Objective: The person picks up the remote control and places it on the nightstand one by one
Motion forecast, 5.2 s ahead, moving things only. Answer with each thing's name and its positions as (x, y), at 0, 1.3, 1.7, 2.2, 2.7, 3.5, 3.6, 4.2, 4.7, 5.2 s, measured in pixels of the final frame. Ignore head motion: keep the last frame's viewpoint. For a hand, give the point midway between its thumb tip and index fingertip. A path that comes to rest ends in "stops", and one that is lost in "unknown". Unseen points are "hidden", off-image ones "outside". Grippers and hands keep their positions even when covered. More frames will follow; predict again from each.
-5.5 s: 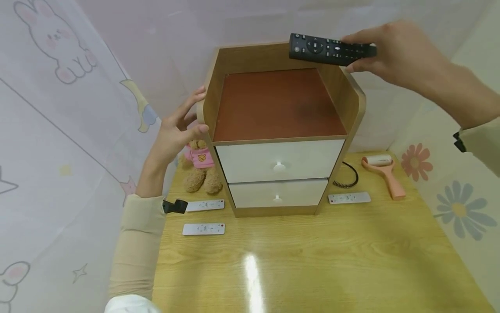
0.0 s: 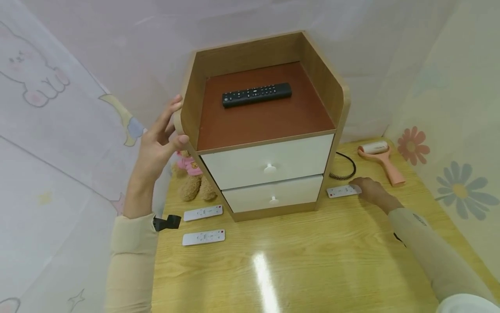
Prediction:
white remote control: (346, 190) (349, 192) (354, 186) (360, 175) (360, 169) (365, 153) (366, 150) (369, 138) (377, 124) (381, 108)
right hand: (348, 190) (351, 192) (357, 187) (364, 179) (364, 172) (370, 157) (371, 155) (371, 143) (379, 131) (383, 116)

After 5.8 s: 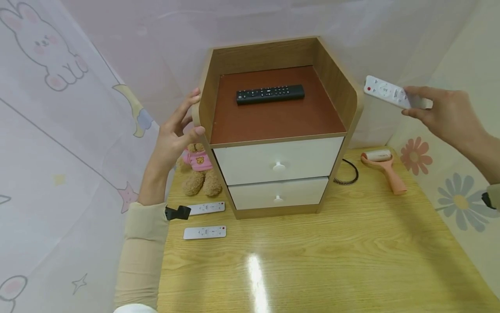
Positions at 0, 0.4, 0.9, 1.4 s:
white remote control: (396, 95) (401, 80) (399, 62) (387, 53)
right hand: (400, 104) (406, 89) (408, 70) (397, 60)

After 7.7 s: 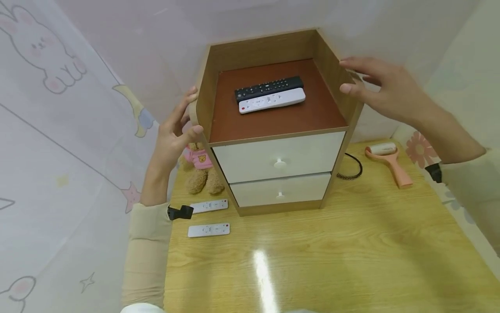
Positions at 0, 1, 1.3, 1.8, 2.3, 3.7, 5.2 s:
white remote control: (209, 230) (209, 230) (209, 230) (209, 230) (208, 232) (206, 233) (226, 227)
left hand: (193, 112) (182, 156) (191, 195) (198, 229) (196, 232) (191, 237) (209, 232)
right hand: (336, 76) (343, 88) stops

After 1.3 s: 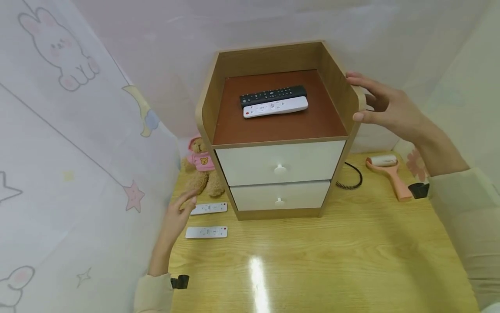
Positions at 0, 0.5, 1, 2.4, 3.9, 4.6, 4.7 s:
white remote control: (206, 232) (206, 232) (207, 233) (206, 234) (226, 229) (234, 221) (234, 220)
left hand: (192, 196) (197, 230) (195, 234) (189, 239) (208, 233) (214, 226) (214, 225)

